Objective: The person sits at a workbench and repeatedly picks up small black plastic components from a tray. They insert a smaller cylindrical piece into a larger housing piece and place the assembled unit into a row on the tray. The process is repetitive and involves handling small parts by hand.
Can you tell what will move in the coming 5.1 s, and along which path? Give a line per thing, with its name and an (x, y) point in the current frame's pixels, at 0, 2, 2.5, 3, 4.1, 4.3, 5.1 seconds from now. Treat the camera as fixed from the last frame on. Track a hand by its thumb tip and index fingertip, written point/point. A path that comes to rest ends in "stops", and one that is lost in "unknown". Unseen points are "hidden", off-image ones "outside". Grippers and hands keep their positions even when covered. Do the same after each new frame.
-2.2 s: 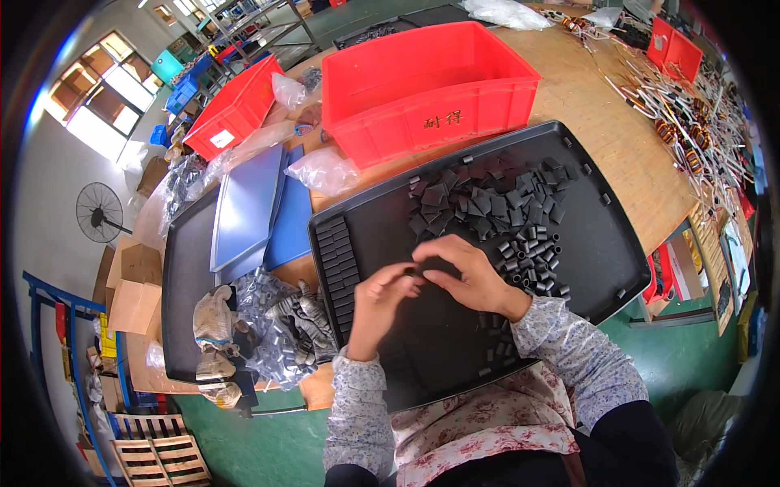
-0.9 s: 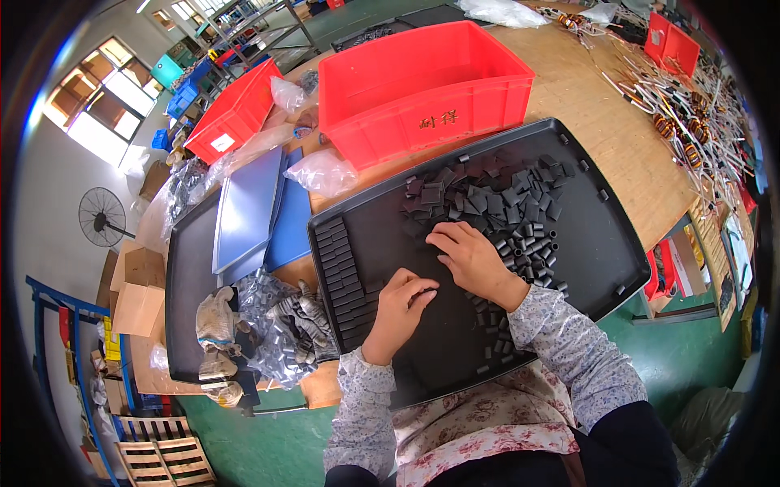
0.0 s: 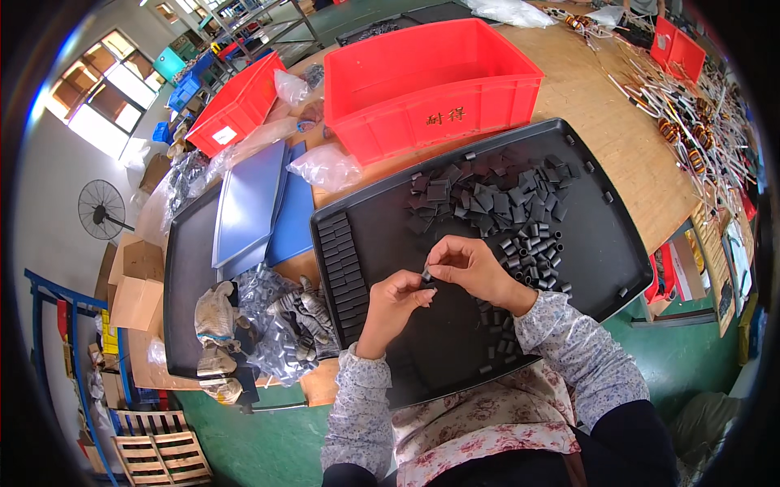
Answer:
flat black plastic housing: (425, 285) hidden (375, 284) (375, 284) hidden hidden hidden
left hand: (429, 295)/(427, 283) (418, 288)/(412, 280) (442, 290)/(439, 266) (434, 287)/(428, 276) (423, 285)/(417, 280) (428, 289)/(421, 284) (437, 292)/(435, 285)
right hand: (431, 271)/(432, 267) (452, 246)/(458, 238) (484, 269)/(494, 231) (455, 280)/(452, 267) (446, 272)/(450, 256) (446, 274)/(450, 260) (440, 286)/(433, 276)

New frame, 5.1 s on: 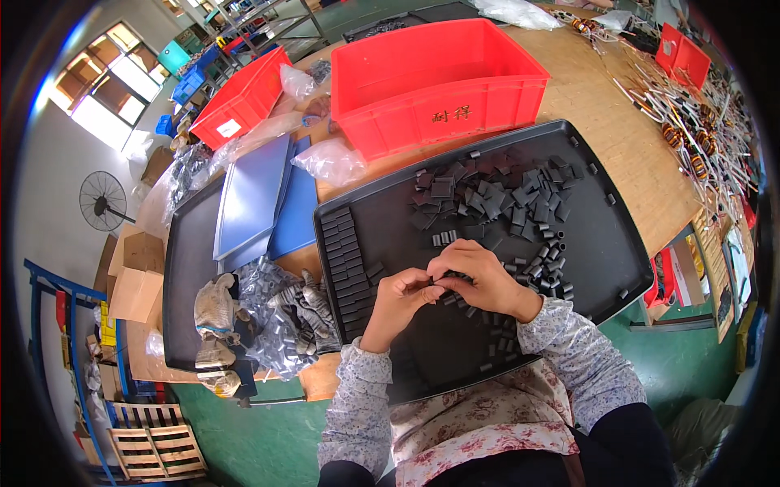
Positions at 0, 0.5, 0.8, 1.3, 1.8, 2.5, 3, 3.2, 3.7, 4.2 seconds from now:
flat black plastic housing: (431, 282) (371, 269) stops
flat black plastic housing: hidden hidden hidden (436, 282) (427, 276) (433, 275) (367, 260) stops
flat black plastic housing: hidden hidden hidden hidden hidden hidden hidden hidden (430, 261) (417, 274)
left hand: (440, 288)/(437, 281) (387, 262)/(386, 249) (389, 267)/(382, 254) (449, 292)/(438, 280) (432, 284)/(422, 286) (429, 278)/(431, 268) (377, 255)/(378, 244) (385, 261)/(384, 248) (429, 284)/(429, 260) (424, 279)/(420, 271)
right hand: (442, 282)/(436, 272) (440, 287)/(428, 269) (444, 291)/(435, 278) (449, 280)/(448, 271) (450, 277)/(445, 265) (441, 276)/(439, 266) (435, 282)/(421, 257) (440, 281)/(426, 263) (448, 268)/(439, 254) (445, 268)/(439, 257)

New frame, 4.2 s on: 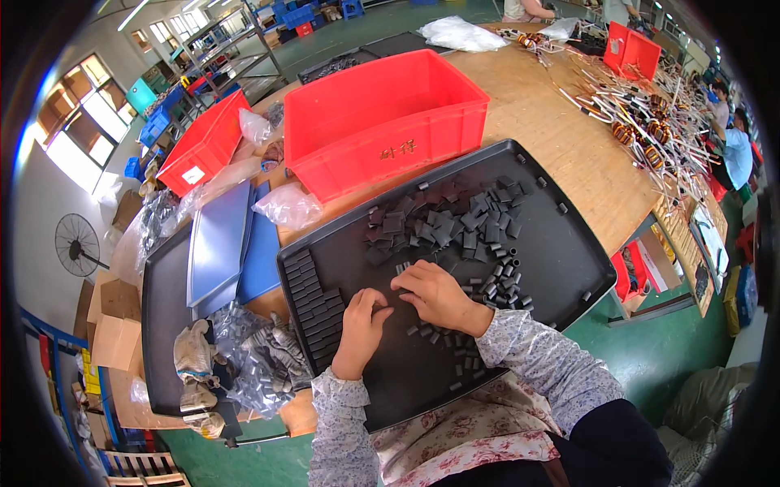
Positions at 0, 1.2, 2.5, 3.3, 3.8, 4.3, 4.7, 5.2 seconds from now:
flat black plastic housing: (380, 306) (393, 306) (330, 286) stops
flat black plastic housing: hidden hidden (387, 303) (400, 307) (398, 304) (330, 279) stops
small dark cylinder: hidden (401, 268) (401, 268) (400, 297) hidden hidden hidden hidden
flat black plastic housing: hidden hidden hidden hidden hidden hidden (424, 258) (387, 297)
left hand: (388, 310)/(383, 303) (394, 308)/(395, 298) (399, 310)/(391, 314) (410, 312)/(403, 305) (406, 307)/(407, 302) (338, 278)/(344, 265) (347, 285)/(344, 272) (393, 302)/(386, 305)
right hand: (406, 298)/(398, 288) (402, 307)/(399, 299) (413, 280)/(407, 262) (402, 299)/(409, 289) (403, 302)/(404, 296) (435, 260)/(427, 235) (426, 263)/(418, 253) (418, 293)/(422, 281)

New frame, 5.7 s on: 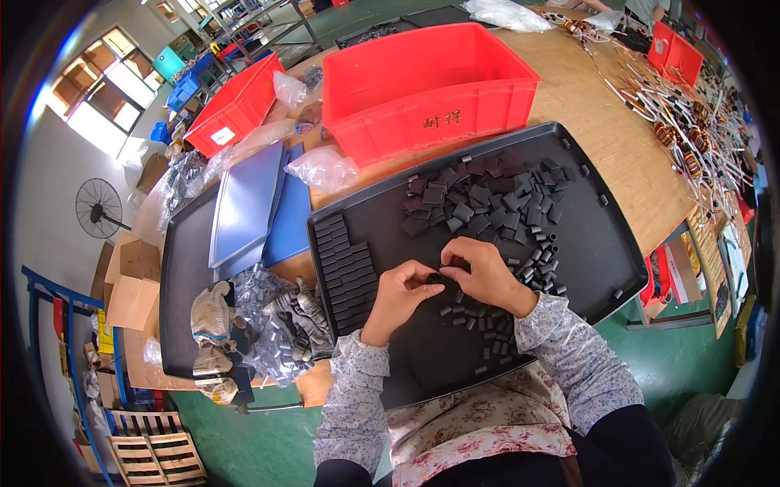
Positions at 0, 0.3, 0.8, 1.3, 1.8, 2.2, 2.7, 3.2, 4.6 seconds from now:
flat black plastic housing: (434, 279) (435, 280) (360, 241) (357, 241) (357, 240) (357, 239) (357, 239) (357, 239) hidden
flat black plastic housing: hidden hidden hidden (461, 237) (458, 243) (434, 270) (415, 273) (431, 277) (354, 236)
left hand: (440, 287)/(433, 275) (441, 287)/(435, 278) (366, 242)/(373, 223) (355, 248)/(367, 235) (354, 253)/(364, 238) (432, 275)/(426, 273) (421, 273)/(414, 280) (438, 283)/(431, 274) (361, 232)/(367, 224)
right hand: (447, 271)/(448, 263) (440, 272)/(442, 266) (467, 247)/(462, 221) (467, 244)/(458, 232) (460, 246)/(454, 236) (445, 276)/(439, 258) (458, 295)/(450, 288) (452, 274)/(448, 270) (448, 279)/(440, 261)

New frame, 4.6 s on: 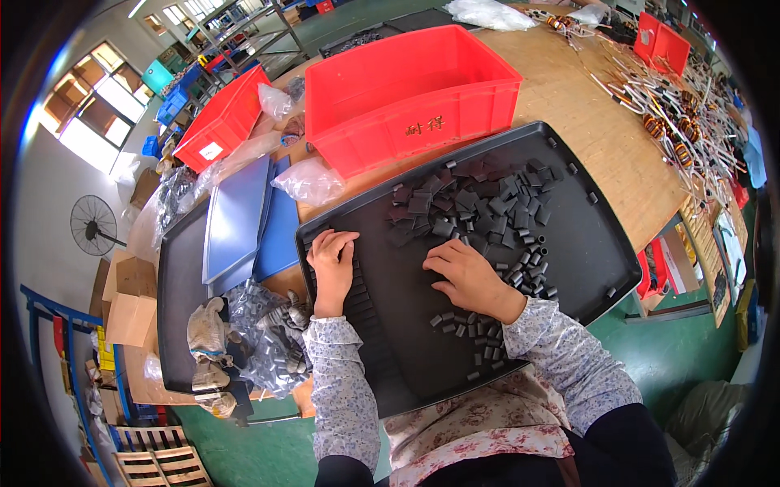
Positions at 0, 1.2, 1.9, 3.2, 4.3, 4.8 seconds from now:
flat black plastic housing: hidden (414, 269) (424, 278) (336, 234) (340, 229) (335, 239)
left hand: (350, 243)/(355, 235) (416, 276)/(413, 264) (428, 287)/(426, 275) (346, 234)/(342, 221) (348, 232)/(348, 218) (347, 237)/(343, 233)
right hand: (438, 286)/(428, 269) (435, 300)/(437, 293) (430, 274)/(431, 269) (432, 285)/(434, 278) (432, 287)/(434, 278) (434, 286)/(431, 272)

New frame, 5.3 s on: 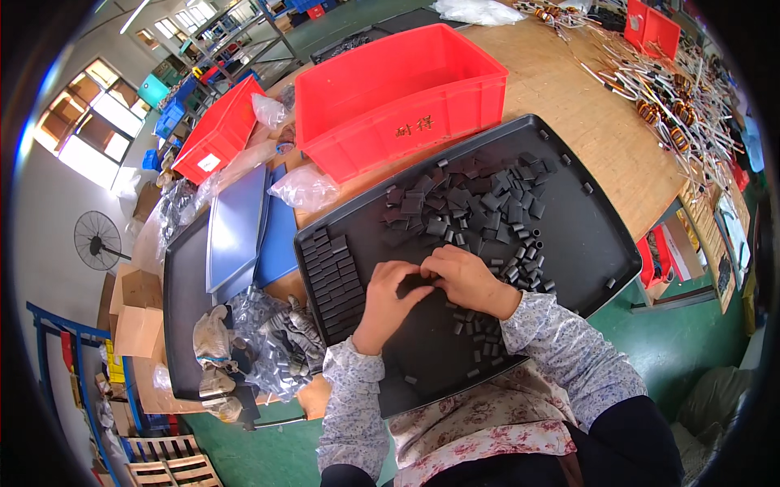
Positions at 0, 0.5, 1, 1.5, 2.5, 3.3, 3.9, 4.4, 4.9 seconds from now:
flat black plastic housing: (424, 276) (408, 283) (410, 286) (422, 289) (338, 228) stops
flat black plastic housing: hidden hidden hidden hidden hidden (413, 271) (424, 284) stops
left hand: (425, 287)/(418, 270) (415, 292)/(411, 284) (422, 289)/(415, 293) (431, 296)/(428, 291) (341, 234)/(347, 215) (419, 277)/(413, 278) (430, 291)/(428, 285) (431, 291)/(427, 278) (431, 291)/(427, 278)
right hand: (436, 285)/(427, 271) (447, 281)/(444, 266) (442, 280)/(433, 270) (425, 268)/(428, 265) (471, 239)/(461, 224) (436, 265)/(433, 252) (441, 275)/(437, 266) (430, 267)/(431, 264) (431, 279)/(424, 280)

